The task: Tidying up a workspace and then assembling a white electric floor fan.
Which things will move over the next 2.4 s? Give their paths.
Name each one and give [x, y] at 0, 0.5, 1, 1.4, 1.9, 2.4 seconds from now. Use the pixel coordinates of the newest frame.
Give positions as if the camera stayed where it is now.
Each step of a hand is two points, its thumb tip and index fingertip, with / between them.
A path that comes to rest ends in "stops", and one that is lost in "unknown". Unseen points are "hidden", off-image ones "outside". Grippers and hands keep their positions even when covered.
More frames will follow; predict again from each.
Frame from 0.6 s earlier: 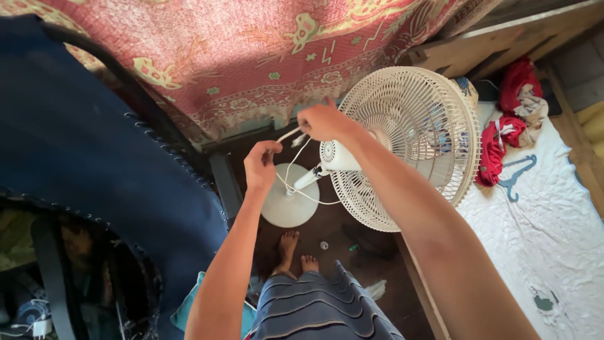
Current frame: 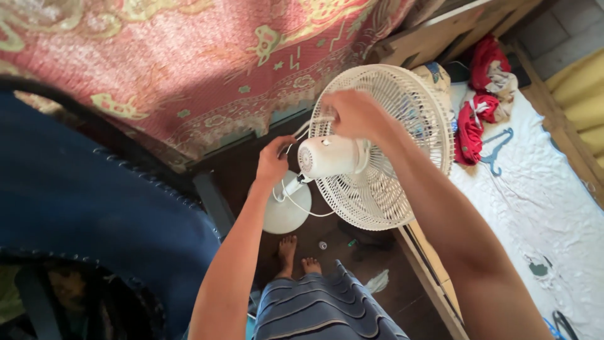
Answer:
white electric floor fan: [357, 155] [357, 155] [351, 155] [352, 156] [366, 148] [513, 115]
white power cord: [294, 144] [288, 163] [275, 169] [272, 167] [276, 163] [313, 130]
left hand: [281, 158]/[293, 140] [293, 168]/[293, 144] [312, 174]/[289, 146] [311, 176]/[302, 157] [316, 168]/[310, 150] [366, 143]/[360, 122]
right hand: [340, 119]/[325, 111] [346, 176]/[341, 163] [336, 189]/[336, 176] [333, 203]/[332, 199] [333, 213]/[331, 205] [336, 190]/[341, 164]

